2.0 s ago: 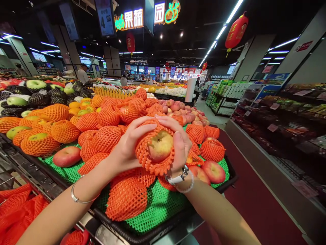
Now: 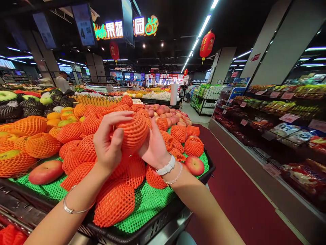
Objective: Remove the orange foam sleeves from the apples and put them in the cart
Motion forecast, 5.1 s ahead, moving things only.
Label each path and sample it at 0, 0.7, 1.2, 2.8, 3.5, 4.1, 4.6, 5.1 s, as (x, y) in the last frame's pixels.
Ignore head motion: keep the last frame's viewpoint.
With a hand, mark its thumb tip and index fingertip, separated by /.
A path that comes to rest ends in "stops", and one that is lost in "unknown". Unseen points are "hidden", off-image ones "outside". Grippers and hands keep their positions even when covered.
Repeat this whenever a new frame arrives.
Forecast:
apple in orange foam sleeve: (133, 133) (166, 109) (142, 195) (142, 202) stops
orange foam net sleeve: hidden hidden hidden hidden outside (119, 131) (124, 128) (125, 134)
left hand: (120, 126)/(132, 120) (105, 136)/(114, 110) (102, 130)/(121, 127) outside (4, 225)/outside (111, 118)/(105, 121) (112, 118)/(105, 119) (102, 126)/(104, 128)
right hand: (149, 116)/(128, 118) (172, 109)/(162, 101) (144, 215)/(142, 181) (153, 205)/(149, 187) (147, 194)/(142, 188) (134, 131)/(134, 123) (133, 128)/(131, 137) (139, 139)/(135, 143)

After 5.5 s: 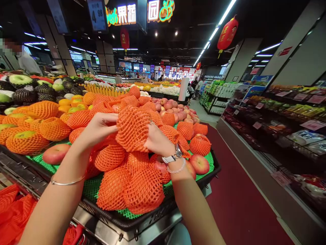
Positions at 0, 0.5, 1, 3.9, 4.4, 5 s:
orange foam net sleeve: (133, 128) (120, 120) (117, 117) (128, 122) (128, 118) (127, 124)
red apple: hidden hidden hidden (192, 117) (157, 94) (139, 122)
left hand: (128, 130)/(122, 134) (127, 131)/(118, 112) (130, 128)/(122, 115) (129, 128)/(131, 128) (131, 128)/(130, 122) (136, 136)/(137, 126)
right hand: (133, 139)/(129, 131) (145, 124)/(140, 110) (138, 128)/(136, 131) (189, 118)/(192, 114) (171, 88)/(154, 90) (135, 125)/(137, 111)

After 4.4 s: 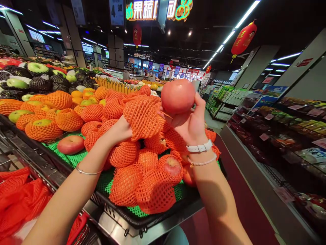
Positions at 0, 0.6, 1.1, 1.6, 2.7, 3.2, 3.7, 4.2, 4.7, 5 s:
orange foam net sleeve: (144, 117) (145, 123) (139, 119) (142, 117) (154, 120) (171, 134) (165, 135) (148, 118) (153, 118) (149, 117)
red apple: (178, 97) (156, 122) (143, 119) (144, 117) (155, 118) (172, 133) (166, 135) (148, 118) (153, 118) (149, 117)
left hand: (148, 127)/(145, 121) (153, 136)/(153, 125) (153, 127)/(148, 118) (152, 128)/(145, 122) (158, 145)/(151, 104) (171, 157)/(169, 119) (170, 155)/(166, 121) (142, 112)/(146, 106) (144, 114)/(148, 107) (148, 121)/(141, 103)
right hand: (195, 92)/(174, 91) (155, 125)/(156, 111) (153, 125)/(161, 123) (167, 116)/(165, 114) (155, 132)/(161, 112) (203, 137)/(181, 109) (180, 122)/(166, 121) (143, 145)/(163, 109) (143, 146)/(161, 110) (150, 142)/(162, 108)

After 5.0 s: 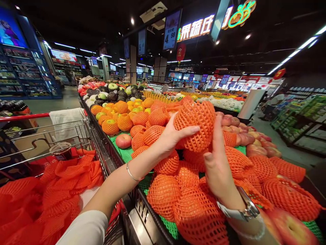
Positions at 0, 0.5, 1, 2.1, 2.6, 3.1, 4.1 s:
orange foam net sleeve: (195, 126) (212, 132) (202, 167) (204, 175) (209, 182) stops
red apple: (195, 126) (213, 131) (199, 165) (202, 175) (205, 179) stops
orange foam net sleeve: hidden hidden hidden hidden hidden (68, 229) (190, 141)
left hand: (204, 129)/(192, 111) (217, 154)/(214, 115) (174, 109)/(180, 91) (163, 105)/(172, 105) (93, 172)/(94, 171) (79, 220)/(80, 211) (198, 120)/(190, 114)
right hand: (205, 153)/(221, 117) (195, 148)/(216, 120) (206, 181)/(195, 148) (205, 167)/(196, 139) unknown

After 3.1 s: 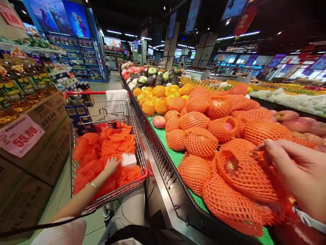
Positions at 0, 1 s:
orange foam net sleeve: (113, 170) (246, 122)
left hand: (119, 167)/(120, 162) (268, 100)/(256, 93)
right hand: (265, 144)/(259, 151) (286, 142)/(277, 136)

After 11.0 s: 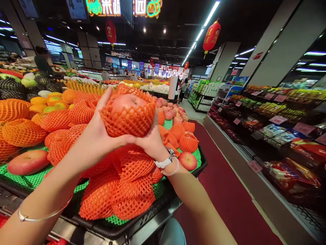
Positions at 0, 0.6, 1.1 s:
orange foam net sleeve: (127, 119) (125, 110) (157, 136)
red apple: (128, 110) (124, 105) (155, 134)
left hand: (133, 136)/(109, 85) (140, 121)/(116, 86) (156, 148)/(153, 112)
right hand: (121, 134)/(143, 100) (130, 129)/(140, 96) (173, 111)/(156, 97)

